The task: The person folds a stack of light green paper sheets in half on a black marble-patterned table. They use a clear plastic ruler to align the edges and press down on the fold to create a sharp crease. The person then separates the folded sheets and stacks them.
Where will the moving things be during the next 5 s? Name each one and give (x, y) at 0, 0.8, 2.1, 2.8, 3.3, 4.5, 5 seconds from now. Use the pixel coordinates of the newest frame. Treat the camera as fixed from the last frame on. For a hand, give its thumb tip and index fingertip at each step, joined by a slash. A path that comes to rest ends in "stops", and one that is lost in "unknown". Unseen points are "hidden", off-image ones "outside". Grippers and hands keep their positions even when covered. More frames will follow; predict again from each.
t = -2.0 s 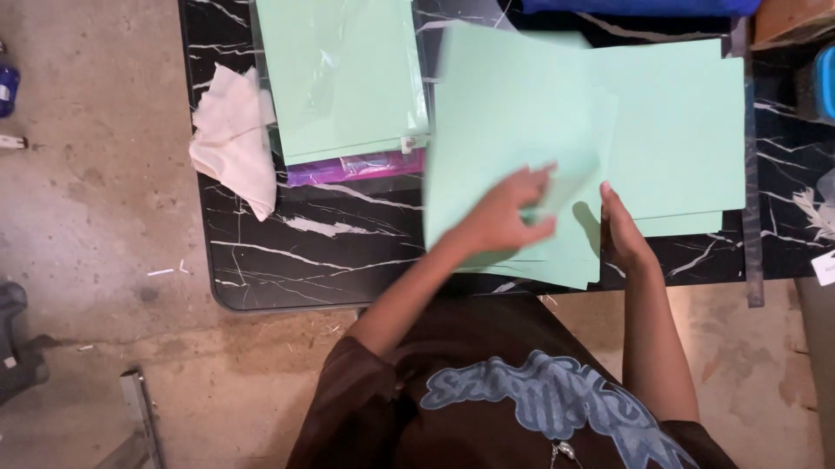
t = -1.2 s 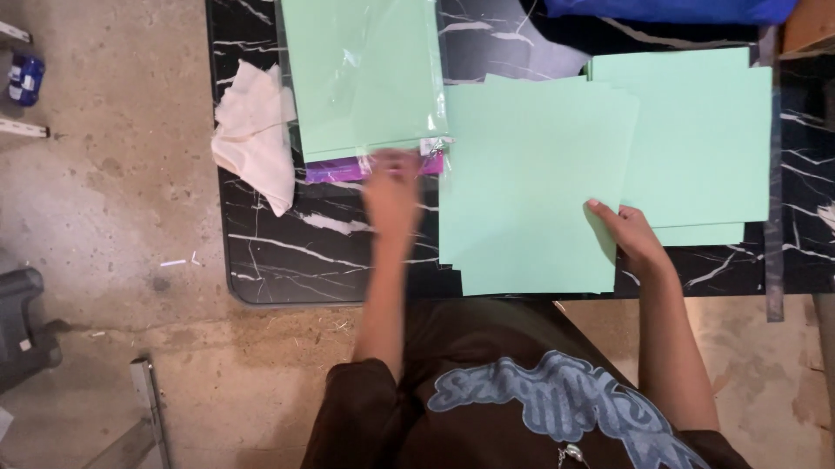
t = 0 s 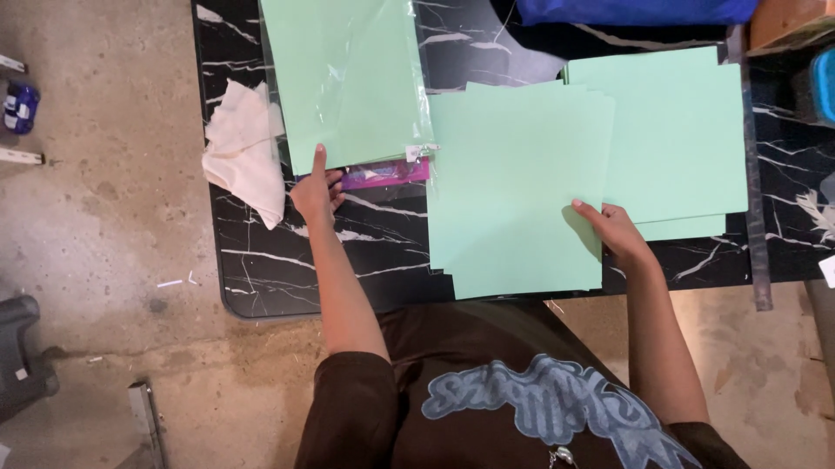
light green paper sheet: (347, 76) (354, 108) (349, 115) (521, 140) (530, 203) hidden hidden
light green paper sheet: hidden hidden hidden (364, 143) (371, 136) (520, 209) (532, 210)
left hand: (322, 149)/(335, 173) (320, 206)/(332, 206) (383, 153)/(368, 175) (560, 188)/(567, 185) (371, 183)/(321, 178) (449, 204)/(443, 196) (369, 184)/(367, 172)
right hand: (574, 203)/(579, 222) (577, 203)/(581, 219) (576, 203)/(579, 222) (587, 203)/(580, 221) (570, 209)/(586, 221) (598, 189)/(589, 217) (567, 210)/(583, 216)

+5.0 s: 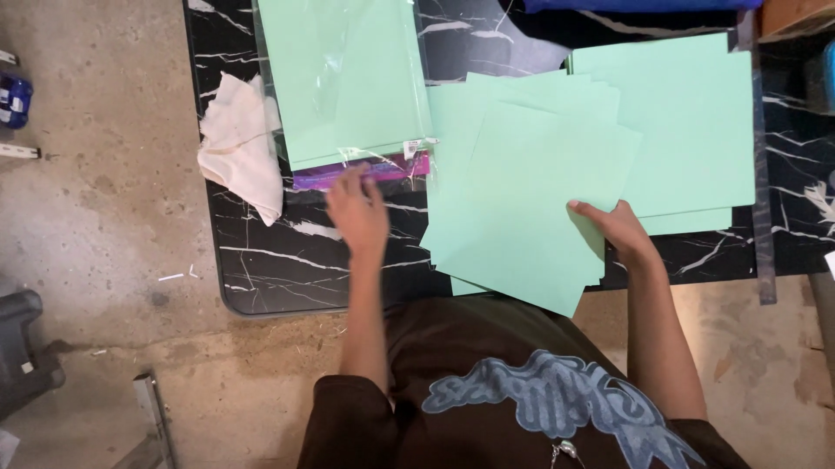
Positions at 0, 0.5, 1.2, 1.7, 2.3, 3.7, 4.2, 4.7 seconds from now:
light green paper sheet: hidden (348, 72) (353, 85) (331, 181) (528, 187) (541, 193) stops
light green paper sheet: hidden hidden hidden hidden hidden (351, 139) (357, 125) (351, 119)
left hand: (368, 181)/(366, 169) (339, 190)/(343, 142) (326, 165)/(321, 181) (210, 201)/(214, 193) (574, 270)/(567, 262) (300, 212)/(319, 223) (332, 212)/(316, 214) (328, 198)/(279, 216)
right hand: (569, 205)/(585, 211) (572, 206)/(585, 214) (575, 207)/(589, 214) (576, 210)/(589, 217) (595, 185)/(587, 209) (579, 204)/(591, 214) stops

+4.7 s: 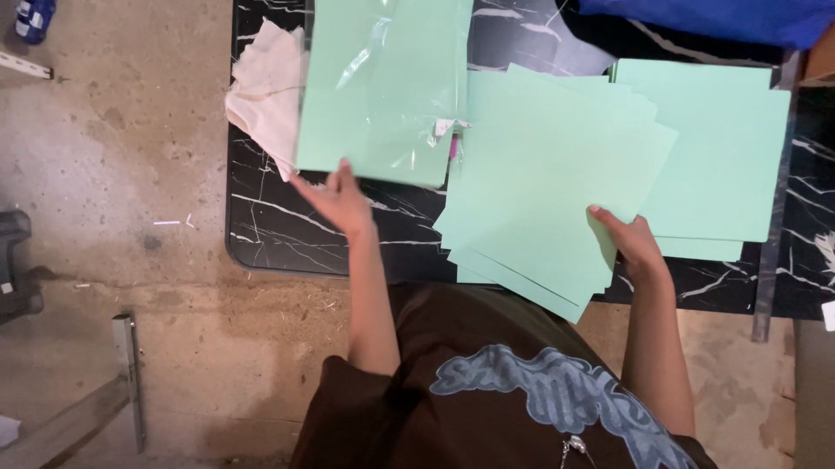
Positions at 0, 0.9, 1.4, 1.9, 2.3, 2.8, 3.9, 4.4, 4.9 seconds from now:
light green paper sheet: (381, 89) (532, 170) (552, 195) (552, 195) (552, 195) hidden hidden hidden hidden
light green paper sheet: hidden (378, 82) (378, 82) (379, 83) (358, 119) (466, 171) (552, 193) stops
light green paper sheet: hidden hidden hidden hidden hidden hidden (386, 74) (380, 90) (432, 132)
left hand: (347, 164)/(292, 175) (557, 259)/(572, 253) (441, 190)/(448, 186) (333, 138)/(289, 152) (297, 171)/(276, 164) (542, 267)/(557, 248) (353, 101)/(354, 116) (341, 163)/(340, 161) (451, 224)/(462, 186)

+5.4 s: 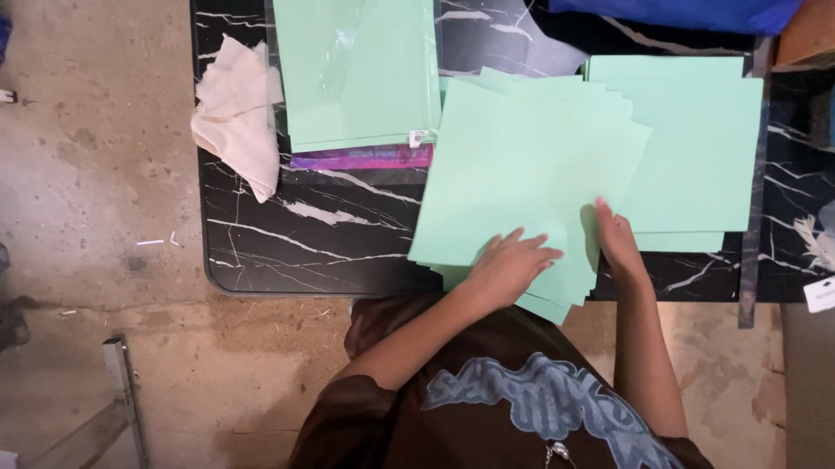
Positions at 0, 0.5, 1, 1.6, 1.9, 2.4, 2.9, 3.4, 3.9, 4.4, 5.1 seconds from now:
stack of light green paper sheets: (532, 189) (532, 192) (532, 191) (530, 191) (528, 195) (521, 196) (511, 190) (531, 193) (529, 194) (530, 193) (537, 196)
light green paper sheet: (515, 179) (529, 198) (529, 198) (529, 198) (529, 198) (529, 198) hidden hidden hidden hidden hidden
light green paper sheet: hidden hidden (357, 61) (356, 61) (353, 61) (481, 100) (575, 171) (531, 184) (529, 188) (529, 188) hidden
light green paper sheet: hidden hidden hidden hidden hidden hidden hidden hidden (359, 46) (364, 92) (467, 175)
left hand: (549, 262)/(559, 249) (407, 161)/(403, 158) (348, 164)/(322, 130) (328, 156)/(323, 124) (320, 159)/(320, 151) (420, 153)/(412, 148) (515, 255)/(522, 253) (453, 275)/(465, 232) (359, 153)/(333, 113) (328, 190)/(335, 181) (549, 143)/(556, 122)
right hand: (596, 205)/(585, 228) (575, 217)/(579, 225) (577, 216)/(581, 220) (575, 214)/(576, 220) (575, 215)/(574, 222) (570, 213)/(570, 222) (585, 216)/(581, 214) (574, 220)/(580, 218) stops

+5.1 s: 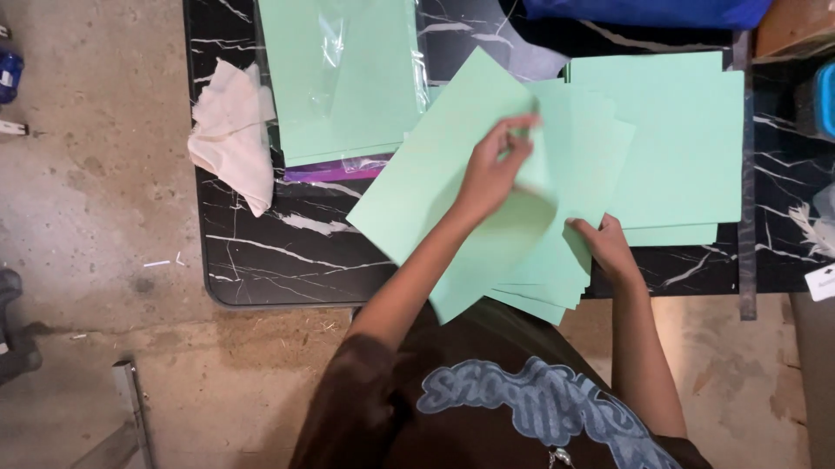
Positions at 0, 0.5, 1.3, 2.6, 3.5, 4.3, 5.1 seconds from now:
stack of light green paper sheets: (528, 199) (508, 203) (512, 195) (517, 179) (523, 206) (506, 203) (497, 212)
light green paper sheet: (454, 182) (566, 190) (495, 190) hidden hidden hidden hidden
light green paper sheet: hidden hidden (340, 79) (544, 237) (516, 220) hidden hidden
left hand: (530, 147)/(535, 126) (456, 134)/(483, 133) (302, 147)/(312, 169) (477, 297)/(485, 274) (452, 253)/(422, 234) (437, 207)/(406, 191) (427, 211)/(410, 194)
right hand: (570, 220)/(571, 223) (582, 219)/(593, 207) (562, 217)/(566, 221) (574, 213)/(570, 215) (584, 235)/(581, 241) (595, 243)/(592, 252) (536, 246)/(539, 247)

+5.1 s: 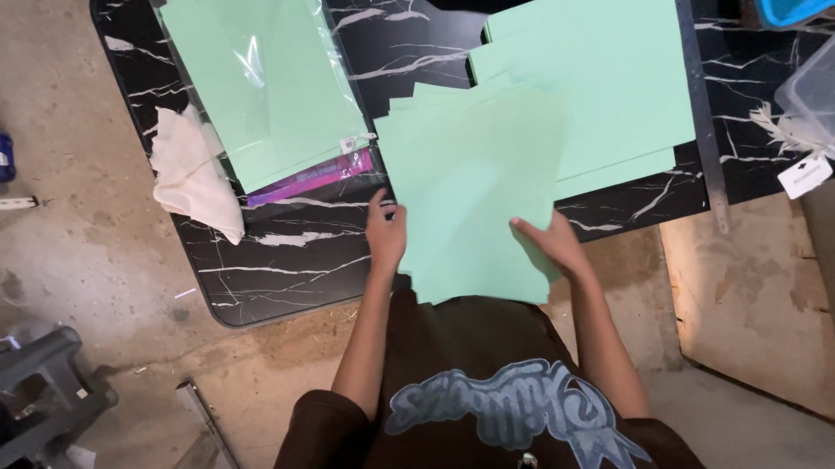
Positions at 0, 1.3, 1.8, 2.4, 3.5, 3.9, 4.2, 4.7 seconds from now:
stack of light green paper sheets: (470, 193) (455, 176) (447, 171) (378, 181) (434, 188) (400, 173) (448, 184) (453, 177)
left hand: (400, 205)/(381, 191) (380, 193)/(365, 186) (362, 180)/(349, 176) (261, 216)/(274, 200) (371, 219)/(365, 198) (363, 202)/(356, 186) (383, 227)/(371, 203) (387, 230)/(366, 204)
right hand: (512, 221)/(520, 219) (504, 180)/(508, 163) (521, 163)/(505, 133) (451, 158)/(450, 126) (487, 186)/(515, 105) (453, 222)/(441, 171) (467, 194)/(466, 181) (482, 213)/(489, 189)

